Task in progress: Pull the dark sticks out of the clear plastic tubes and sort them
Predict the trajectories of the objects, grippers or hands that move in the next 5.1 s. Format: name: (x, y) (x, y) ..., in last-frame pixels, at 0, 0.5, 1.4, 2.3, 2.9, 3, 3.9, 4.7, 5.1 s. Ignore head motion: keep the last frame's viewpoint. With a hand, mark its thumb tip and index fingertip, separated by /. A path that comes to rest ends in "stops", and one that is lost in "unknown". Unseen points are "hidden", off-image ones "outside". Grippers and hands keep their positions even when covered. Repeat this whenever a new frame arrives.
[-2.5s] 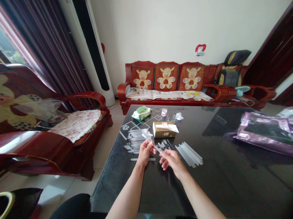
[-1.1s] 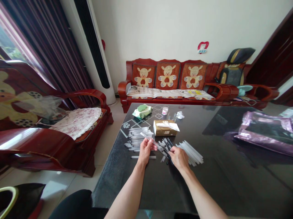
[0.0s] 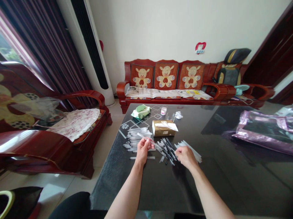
clear plastic tube: (147, 139) (155, 147) (160, 153) (163, 154) (187, 152) (186, 153) hidden hidden hidden
clear plastic tube: (142, 158) (142, 158) (142, 158) (142, 158) (142, 158) (142, 158) (144, 157) (153, 144) (152, 144)
left hand: (149, 140)/(150, 140) (150, 141)/(153, 139) (154, 144)/(156, 144) (147, 139)/(148, 139) (159, 147)/(158, 147) (162, 149)/(162, 148) (146, 157)/(149, 157) (152, 141)/(151, 138) (151, 141)/(151, 139)
right hand: (176, 152)/(177, 158) (162, 153)/(161, 158) (159, 152)/(156, 158) (161, 153)/(160, 156) (186, 148)/(186, 151) (185, 149)/(185, 150) (180, 145)/(180, 147) (160, 152)/(158, 158) (160, 152)/(158, 159)

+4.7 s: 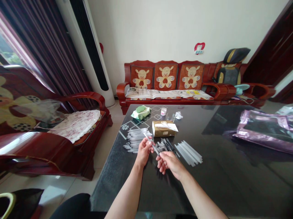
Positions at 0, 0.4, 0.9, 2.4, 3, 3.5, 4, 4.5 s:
clear plastic tube: (152, 145) (152, 145) (152, 145) (149, 142) (151, 143) (148, 142) (152, 143) (159, 153)
thin dark stick: hidden hidden hidden hidden hidden (162, 154) (173, 150) hidden
right hand: (160, 152)/(158, 159) (160, 153)/(158, 159) (159, 152)/(157, 159) (170, 149)/(170, 153) (173, 149)/(173, 152) (168, 157)/(168, 161) (175, 151)/(177, 157) (162, 153)/(158, 158)

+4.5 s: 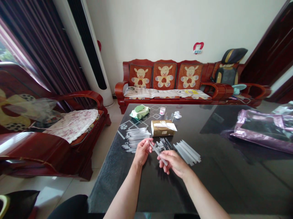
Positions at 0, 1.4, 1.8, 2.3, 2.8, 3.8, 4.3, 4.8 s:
clear plastic tube: (158, 153) (166, 155) (190, 153) (187, 152) hidden hidden hidden hidden
clear plastic tube: hidden hidden hidden hidden (143, 151) (146, 143) (153, 146) (153, 146)
left hand: (150, 142)/(153, 140) (145, 140)/(147, 139) (149, 142)/(148, 141) (159, 143)/(161, 138) (145, 153)/(146, 152) (146, 140)/(148, 142) (151, 142)/(153, 142) (153, 145)/(154, 146)
right hand: (161, 153)/(157, 158) (162, 151)/(163, 157) (188, 147)/(188, 150) (186, 146)/(185, 145) (182, 145)/(181, 145) (159, 154)/(157, 158) (158, 153)/(156, 159) (157, 152)/(156, 158)

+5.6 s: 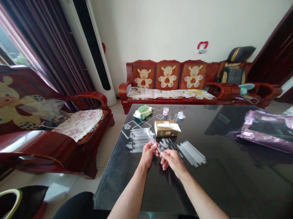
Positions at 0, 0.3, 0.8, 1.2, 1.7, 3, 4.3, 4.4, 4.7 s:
clear plastic tube: (156, 145) (156, 145) (155, 145) (155, 144) (155, 145) (145, 140) (159, 152) (163, 159) (164, 155)
left hand: (157, 144)/(158, 146) (156, 144)/(157, 145) (156, 144)/(157, 145) (156, 144)/(157, 145) (156, 144)/(157, 145) (147, 140)/(147, 141) (152, 141)/(155, 141) (155, 143)/(158, 143) (156, 144)/(157, 145)
right hand: (161, 152)/(161, 157) (162, 151)/(160, 157) (161, 152)/(161, 157) (160, 152)/(161, 156) (160, 154)/(162, 157) (179, 157)/(181, 164) (163, 156)/(164, 162) (164, 152)/(160, 159) (162, 152)/(161, 161)

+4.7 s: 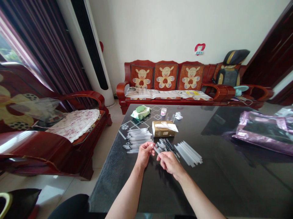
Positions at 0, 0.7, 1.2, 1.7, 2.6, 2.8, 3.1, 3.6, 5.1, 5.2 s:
clear plastic tube: (161, 156) (161, 155) (161, 156) (160, 159) (160, 156) (161, 162) (161, 159) (191, 152) hidden hidden
left hand: (153, 144)/(155, 146) (153, 144)/(154, 146) (153, 145)/(154, 146) (154, 146)/(155, 148) (152, 145)/(153, 146) (153, 146)/(154, 147) (147, 142)/(148, 144) (156, 147)/(156, 147) (144, 156)/(145, 155) (144, 154)/(146, 154)
right hand: (159, 153)/(158, 161) (158, 153)/(159, 158) (158, 154)/(158, 161) (158, 154)/(156, 163) (157, 154)/(158, 158) (157, 154)/(154, 162) (158, 157)/(160, 164) (188, 146)/(187, 148) (178, 146)/(176, 149) (175, 147)/(173, 150)

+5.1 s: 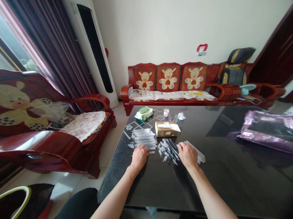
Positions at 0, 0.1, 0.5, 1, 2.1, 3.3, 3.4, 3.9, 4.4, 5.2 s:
clear plastic tube: (144, 153) (144, 152) (140, 147) (134, 151) (124, 155) (130, 151) (131, 151) (133, 150) (140, 150) (148, 144)
left hand: (148, 154)/(149, 153) (148, 153)/(149, 152) (143, 141)/(143, 140) (136, 143)/(138, 142) (124, 146)/(128, 147) (133, 144)/(135, 146) (133, 144)/(135, 146) (135, 143)/(137, 145) (139, 143)/(140, 145) (146, 138)/(147, 141)
right hand: (180, 145)/(179, 148) (177, 146)/(175, 148) (155, 156)/(152, 159) (148, 156)/(149, 164) (142, 157)/(141, 166) (146, 156)/(145, 165) (146, 157)/(145, 165) (147, 157)/(147, 163) (152, 156)/(151, 162) (158, 151)/(158, 156)

